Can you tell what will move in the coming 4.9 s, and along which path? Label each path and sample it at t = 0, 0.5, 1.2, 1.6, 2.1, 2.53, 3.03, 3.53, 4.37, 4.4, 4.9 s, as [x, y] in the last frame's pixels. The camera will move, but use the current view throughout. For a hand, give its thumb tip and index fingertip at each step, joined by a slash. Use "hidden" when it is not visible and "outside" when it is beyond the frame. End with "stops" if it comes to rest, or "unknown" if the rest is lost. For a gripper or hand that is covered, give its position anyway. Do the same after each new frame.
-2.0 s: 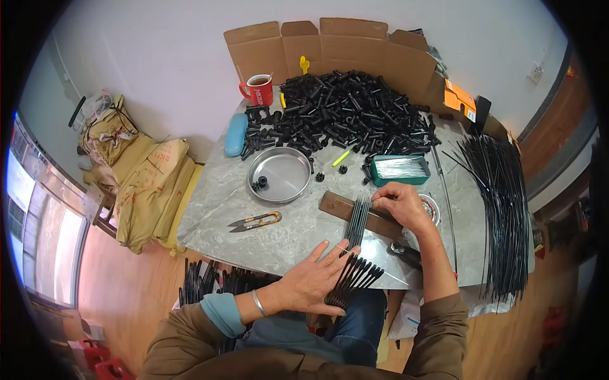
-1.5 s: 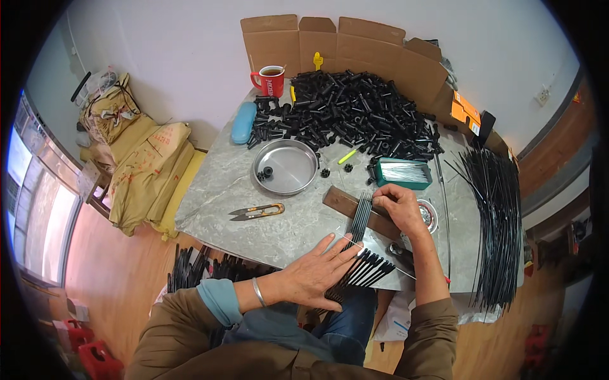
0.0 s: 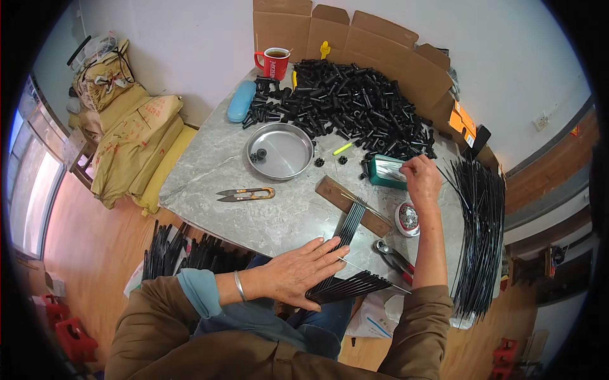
bundle of black umbrella ribs: [333, 270] [331, 275] hidden hidden [332, 274] [332, 275] [331, 276] [330, 276] [331, 269] [331, 267] [264, 255]
short thin metal wire: [392, 168] [360, 202] [357, 201] [356, 200] [356, 199] [356, 198] [354, 197] [360, 199] hidden hidden hidden
right hand: [407, 168]/[409, 168] [378, 208]/[376, 205] [374, 204]/[371, 202] [374, 204]/[373, 202] [371, 201]/[370, 201] [372, 199]/[370, 199] [369, 197]/[366, 193] [379, 202]/[376, 198] [348, 240]/[342, 222] [348, 238]/[342, 220] [287, 326]/[276, 321]

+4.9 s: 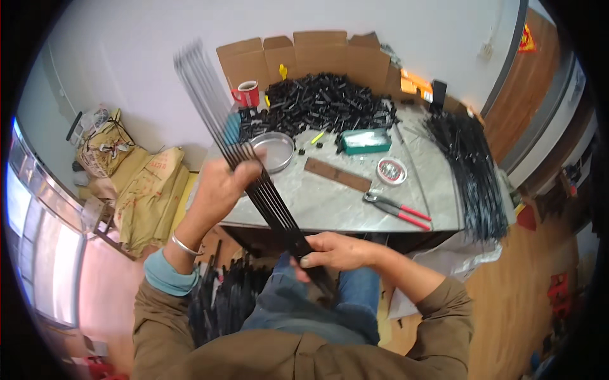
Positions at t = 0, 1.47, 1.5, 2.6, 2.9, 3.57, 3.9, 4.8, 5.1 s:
bundle of black umbrella ribs: [266, 198] [317, 269] [319, 269] [331, 299] [331, 295] [334, 286] [339, 280] [337, 284] [338, 278]
black plastic umbrella runner: hidden hidden hidden hidden hidden hidden hidden [328, 116] [339, 150]
short thin metal wire: hidden [314, 234] [317, 235] [343, 251] [347, 251] hidden hidden hidden hidden
short thin metal wire: hidden [314, 238] [317, 239] [343, 255] [348, 254] hidden hidden hidden hidden
left hand: [255, 166]/[260, 164] [315, 257]/[324, 257] [317, 253]/[326, 253] [341, 260]/[348, 250] [342, 259]/[350, 249] [340, 143]/[341, 146] [352, 125]/[355, 125] [331, 128]/[328, 125] [352, 161]/[345, 166]
right hand: [303, 265]/[294, 266] [307, 322]/[308, 315] [308, 324]/[308, 316] [362, 253]/[365, 255] [368, 255]/[361, 253] [333, 258]/[322, 256] [338, 259]/[329, 258] [339, 259]/[328, 259] [342, 251]/[335, 250]

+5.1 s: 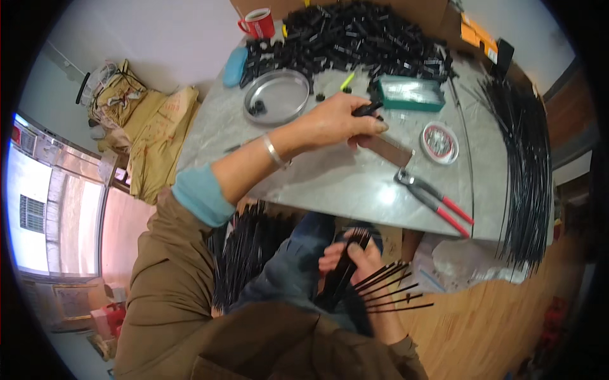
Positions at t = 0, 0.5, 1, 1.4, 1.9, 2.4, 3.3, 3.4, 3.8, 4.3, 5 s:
bundle of black umbrella ribs: [340, 275] [315, 301] [309, 305] [309, 302] [309, 301] [310, 299] [308, 299] [310, 297] [312, 288] stops
black plastic umbrella runner: [366, 109] [309, 224] [305, 225] [304, 220] [300, 217] [302, 216] [298, 213] [295, 221] [289, 230] [288, 235] [296, 240]
short thin metal wire: hidden [349, 247] [340, 250] [341, 246] [339, 244] [338, 243] [337, 241] [341, 240] [336, 240] [325, 236] [330, 242]
short thin metal wire: hidden [350, 253] [341, 256] [342, 252] [341, 251] [340, 250] [338, 248] [342, 247] [335, 245] [326, 240] [331, 246]
left hand: [383, 128]/[374, 132] [322, 227]/[331, 224] [318, 231]/[325, 226] [319, 228]/[326, 219] [319, 226]/[320, 220] [321, 225]/[322, 219] [318, 224]/[324, 218] [314, 233]/[321, 224] [312, 244]/[313, 232] [309, 245]/[310, 233] [316, 249]/[316, 242]
right hand: [351, 243]/[344, 237] [330, 260]/[322, 254] [325, 264]/[318, 260] [325, 263]/[322, 253] [324, 259]/[320, 251] [325, 257]/[321, 247] [320, 257]/[318, 254] [323, 255]/[321, 252] [313, 256]/[312, 253] [313, 255]/[306, 259] [317, 258]/[321, 243]

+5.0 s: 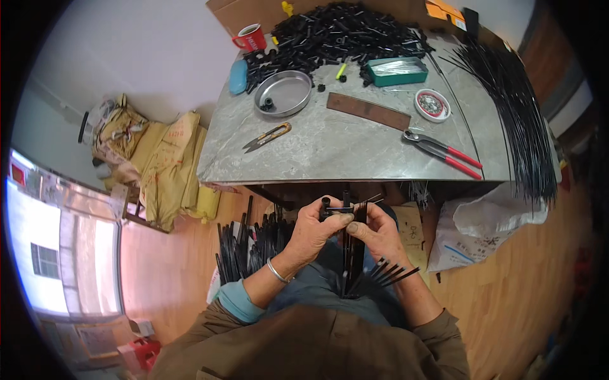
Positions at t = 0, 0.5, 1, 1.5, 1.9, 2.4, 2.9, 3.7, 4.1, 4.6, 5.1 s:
black plastic umbrella runner: [325, 209] [346, 170] [354, 176] [352, 172] [353, 175] [355, 176] [353, 176] [353, 179] [349, 182] [354, 184] [361, 188]
left hand: [346, 213]/[345, 208] [331, 151]/[350, 151] [354, 171]/[367, 170] [356, 173]/[367, 165] [359, 176]/[368, 168] [359, 173]/[367, 173] [360, 170]/[364, 176] [358, 175]/[363, 178] [348, 171]/[363, 175] [354, 212]/[355, 195] [356, 216]/[361, 201]
right hand: [349, 222]/[349, 210] [346, 219]/[350, 209] [352, 215]/[353, 212] [350, 213]/[351, 211] [352, 211]/[351, 211] [353, 211]/[353, 209] [352, 211]/[352, 208] [353, 211]/[353, 209] [352, 213]/[350, 209] [353, 217]/[352, 212] [360, 224]/[352, 222]

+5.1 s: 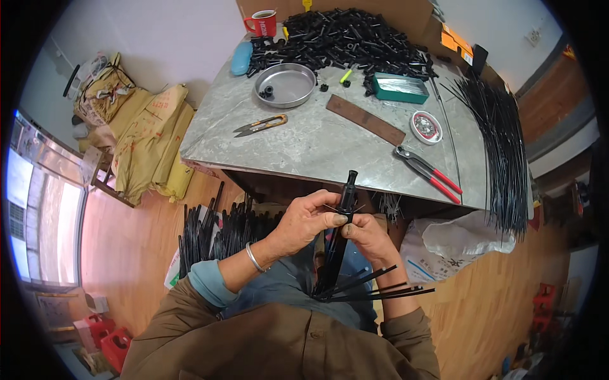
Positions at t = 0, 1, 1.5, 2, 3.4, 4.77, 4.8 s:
right hand: [342, 229]/[333, 225] [347, 222]/[335, 215] [348, 221]/[336, 216] [348, 221]/[338, 215] [358, 221]/[344, 214] [349, 224]/[335, 220] [349, 224]/[334, 220]

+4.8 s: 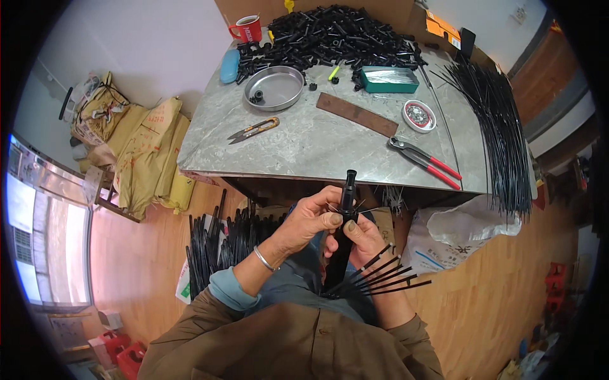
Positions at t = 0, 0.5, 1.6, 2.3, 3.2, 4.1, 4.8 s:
black plastic umbrella runner: [348, 194] [354, 185] [349, 181] [355, 184] [371, 192] [375, 201] [364, 208]
left hand: [340, 215]/[351, 204] [341, 250]/[341, 190] [348, 204]/[347, 194] [350, 208]/[343, 197] [356, 211]/[358, 198] [357, 224]/[368, 213] [353, 228]/[365, 218]
right hand: [348, 221]/[333, 217] [355, 212]/[344, 212] [343, 216]/[352, 209] [347, 217]/[342, 220] [360, 225]/[354, 227] [362, 225]/[354, 226] [358, 243]/[336, 232]

